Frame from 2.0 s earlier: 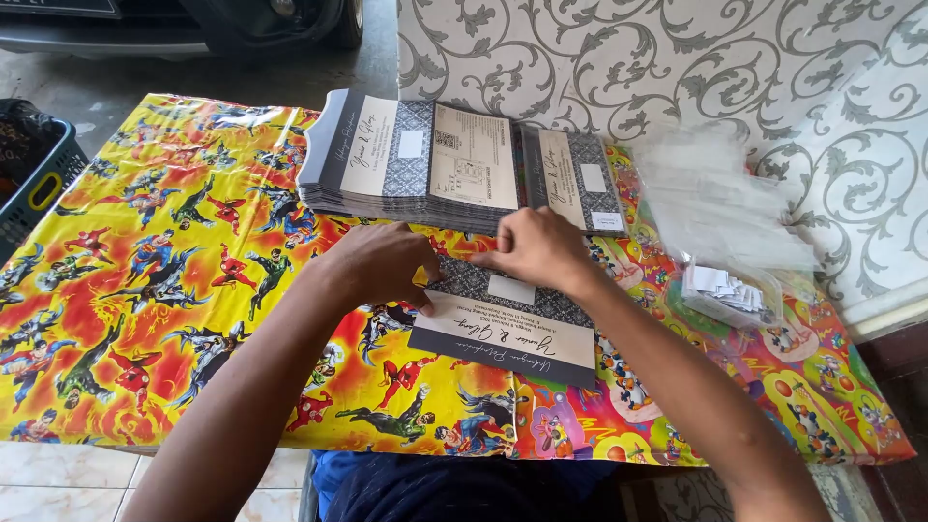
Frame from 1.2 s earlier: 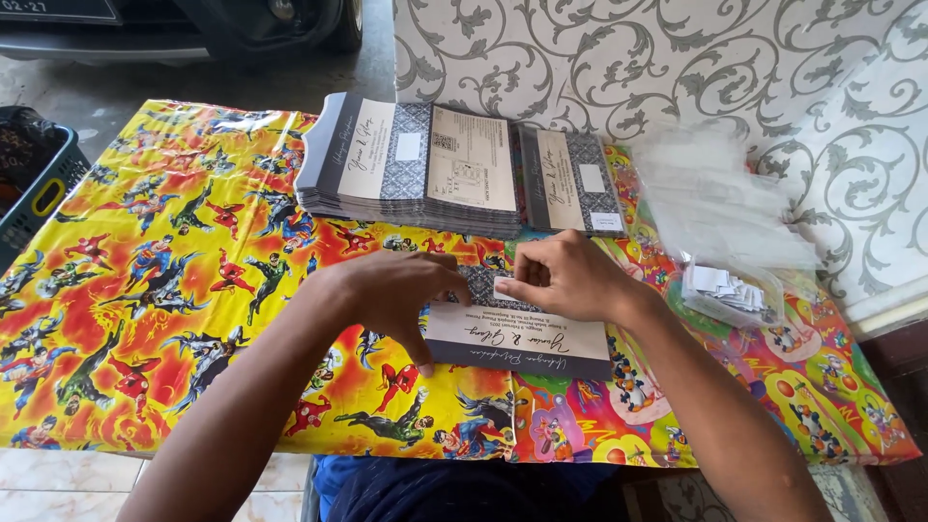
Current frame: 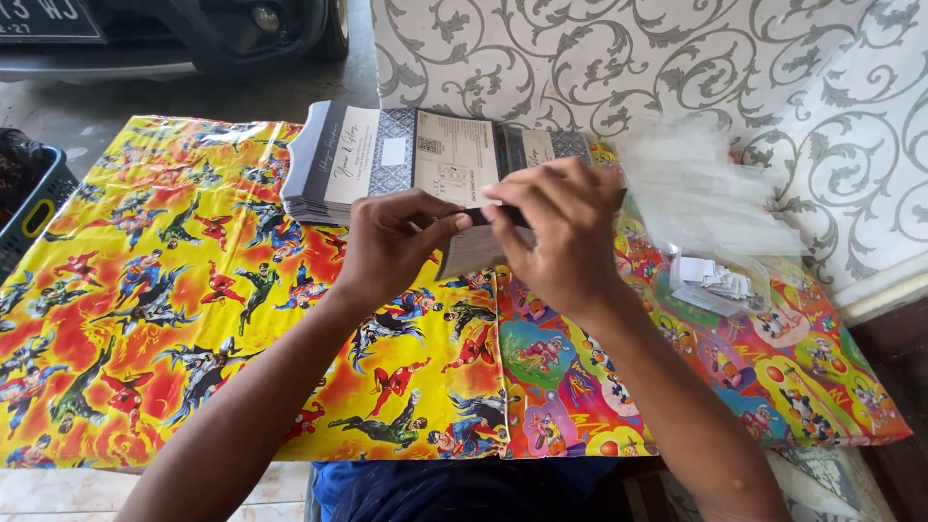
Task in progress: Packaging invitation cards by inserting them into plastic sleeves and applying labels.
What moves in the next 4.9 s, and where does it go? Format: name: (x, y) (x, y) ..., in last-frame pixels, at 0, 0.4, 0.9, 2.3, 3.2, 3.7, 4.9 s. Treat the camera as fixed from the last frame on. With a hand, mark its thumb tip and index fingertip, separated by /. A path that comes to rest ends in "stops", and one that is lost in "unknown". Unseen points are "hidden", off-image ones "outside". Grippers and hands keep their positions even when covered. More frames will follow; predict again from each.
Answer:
navy and cream invitation card: (508, 239) (549, 262) (521, 242) (453, 198) (451, 195) (456, 210) (530, 242)
left hand: (461, 221)/(463, 223) (470, 218)/(480, 222) (444, 200)/(460, 204) (350, 133)/(367, 135) (344, 135)/(368, 137) (358, 146)/(382, 151) (466, 224)/(479, 233)
right hand: (492, 203)/(490, 201) (482, 215)/(482, 216) (503, 212)/(505, 212) (571, 192)/(567, 197) (566, 189)/(564, 187) (563, 208)/(561, 211) (501, 220)/(501, 224)

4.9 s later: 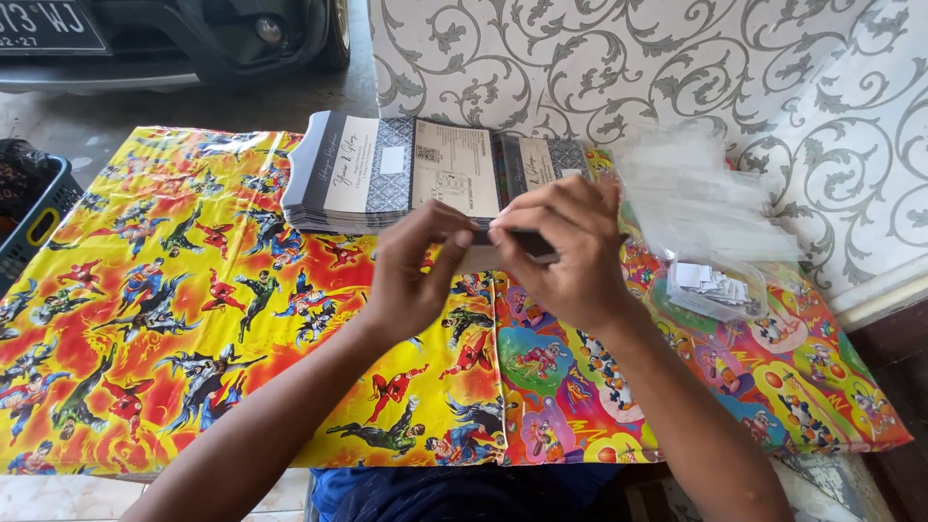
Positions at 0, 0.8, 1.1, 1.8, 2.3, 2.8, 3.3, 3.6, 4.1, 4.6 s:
navy and cream invitation card: (525, 248) (528, 256) (497, 237) (423, 213) (379, 172) (435, 210) (482, 238) (492, 243) (483, 241) (419, 196)
left hand: (461, 231)/(474, 240) (468, 232)/(478, 247) (428, 202)/(443, 214) (325, 147)/(346, 155) (241, 126)/(262, 135) (325, 145)/(345, 157) (411, 195)/(432, 196) (431, 207)/(449, 211) (417, 192)/(433, 200) (304, 126)/(321, 133)
right hand: (496, 227)/(495, 231) (489, 235)/(491, 238) (502, 223)/(506, 229) (526, 216)/(529, 221) (557, 197)/(558, 200) (544, 203)/(541, 187) (522, 214)/(521, 213) (502, 217)/(504, 215) (499, 220)/(504, 222) (522, 200)/(536, 209)

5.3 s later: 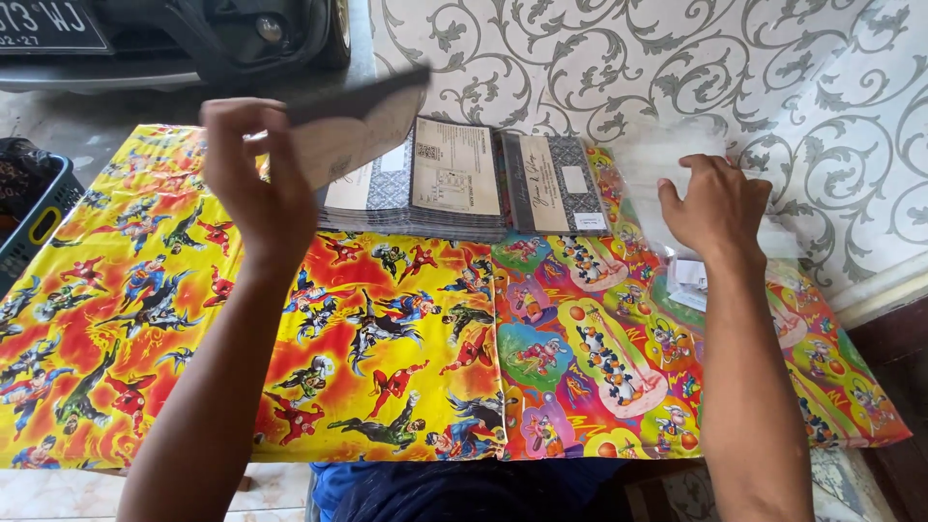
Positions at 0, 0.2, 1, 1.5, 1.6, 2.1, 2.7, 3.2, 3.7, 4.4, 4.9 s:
navy and cream invitation card: (348, 128) (421, 180) (407, 221) (399, 237) stops
clear plastic sleeve: hidden hidden (676, 192) (628, 197) (583, 201) (529, 238) (544, 233) (543, 224) (514, 233) (525, 228) (534, 215)
left hand: (271, 121)/(278, 124) (423, 218)/(426, 220) (454, 295)/(447, 222) (463, 271)/(463, 208) (476, 272)/(472, 196) (480, 260)/(473, 191) (478, 249)/(469, 197) (472, 231)/(470, 217) (436, 203)/(453, 216) (448, 216)/(423, 208) (435, 201)/(431, 211)
right hand: (665, 180)/(683, 165) (664, 195)/(692, 160) (693, 179)/(689, 180) (643, 143)/(629, 145) (635, 155)/(615, 158) (593, 172)/(576, 174) (617, 150)/(601, 155) (628, 145)/(612, 151) (585, 163)/(569, 167) (617, 146)/(600, 148) (630, 144)/(614, 145)

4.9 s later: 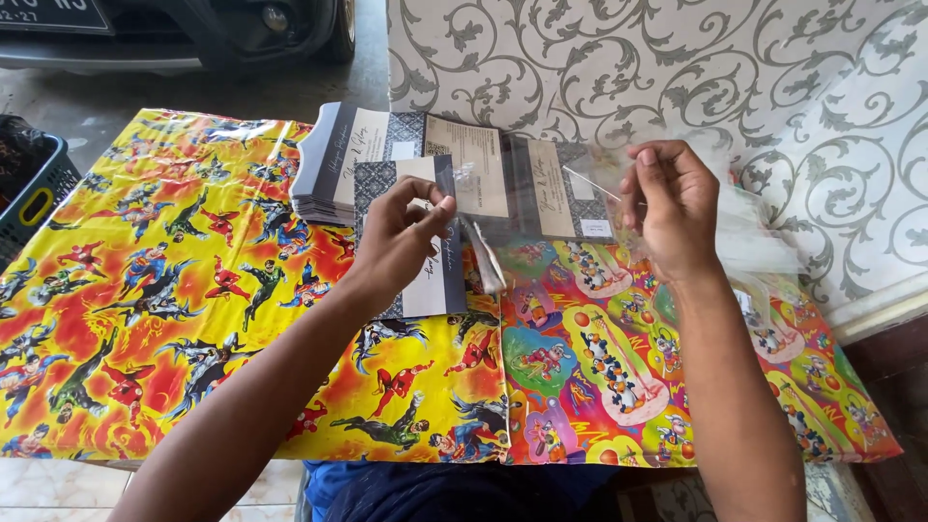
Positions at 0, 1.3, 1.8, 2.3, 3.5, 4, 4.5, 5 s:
clear plastic sleeve: (548, 220) (531, 232) (532, 234) (553, 207) (532, 257) (525, 274) stops
left hand: (450, 201)/(445, 211) (438, 188)/(467, 224) (486, 241)/(460, 211) (467, 217)/(455, 217) (476, 233)/(481, 232) (488, 254)/(496, 251) stops
right hand: (647, 155)/(631, 155) (607, 170)/(593, 170) (615, 168)/(601, 168) (654, 153)/(641, 154) (564, 232)/(551, 189) (508, 248)/(510, 244) (509, 248)/(508, 244) (514, 244)/(512, 242)

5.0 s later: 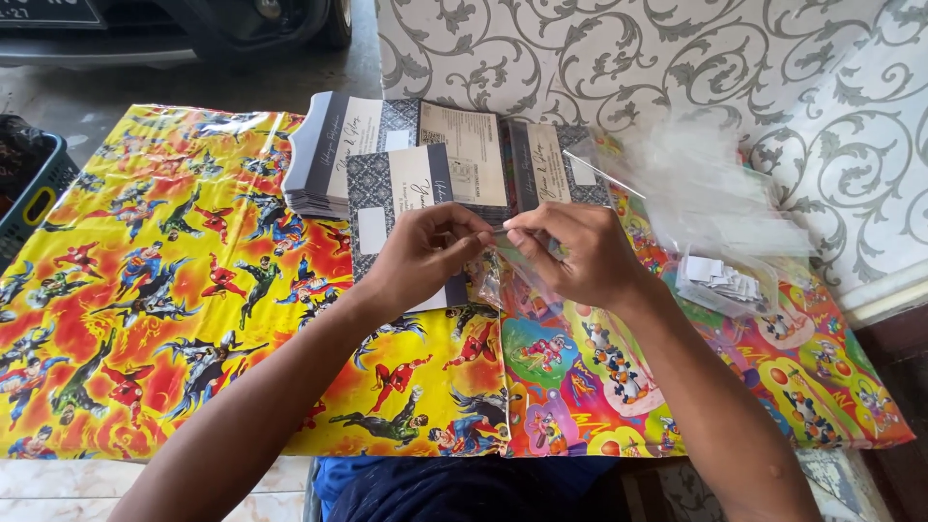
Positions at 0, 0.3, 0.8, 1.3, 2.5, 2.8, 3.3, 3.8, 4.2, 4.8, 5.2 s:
clear plastic sleeve: (516, 267) (507, 272) (505, 272) (502, 254) (479, 263) (469, 263) (460, 267) (451, 271) (432, 259) (454, 253) (453, 249)
left hand: (486, 240)/(494, 234) (485, 268)/(499, 254) (480, 263)/(494, 251) (461, 225)/(478, 196) (495, 227)/(454, 174) (481, 227)/(468, 187) (474, 234)/(484, 199) (471, 210)/(459, 204) (480, 212)/(457, 220) (490, 226)/(477, 225) (465, 216)/(478, 202)
right hand: (509, 234)/(507, 231) (517, 237)/(506, 242) (520, 233)/(511, 230) (535, 210)/(523, 213) (494, 212)/(502, 194) (509, 208)/(499, 198) (504, 219)/(489, 201) (489, 227)/(485, 209) (498, 212)/(499, 196) (501, 206)/(506, 189) (528, 192)/(521, 186)

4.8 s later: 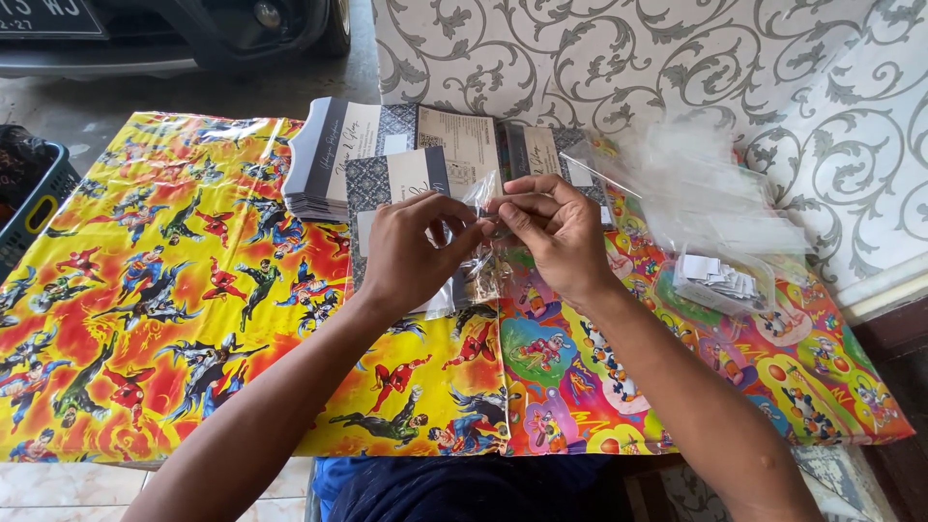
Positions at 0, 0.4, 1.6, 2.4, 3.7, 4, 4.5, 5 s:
clear plastic sleeve: (452, 254) (451, 250) (398, 254) (397, 251) (418, 261) (421, 266) (420, 262) (401, 253)
left hand: (488, 227)/(475, 226) (463, 218)/(476, 203) (421, 221)/(440, 184) (417, 220)/(434, 179) (439, 246)/(462, 213) (456, 252)/(471, 222) (453, 254)/(472, 225) (426, 237)/(449, 203)
right hand: (498, 207)/(504, 190) (525, 193)/(518, 188) (487, 238)/(472, 217) (485, 240)/(470, 244) (499, 215)/(469, 229) (499, 219)/(482, 229) (500, 220)/(482, 226) (459, 271)/(481, 270)

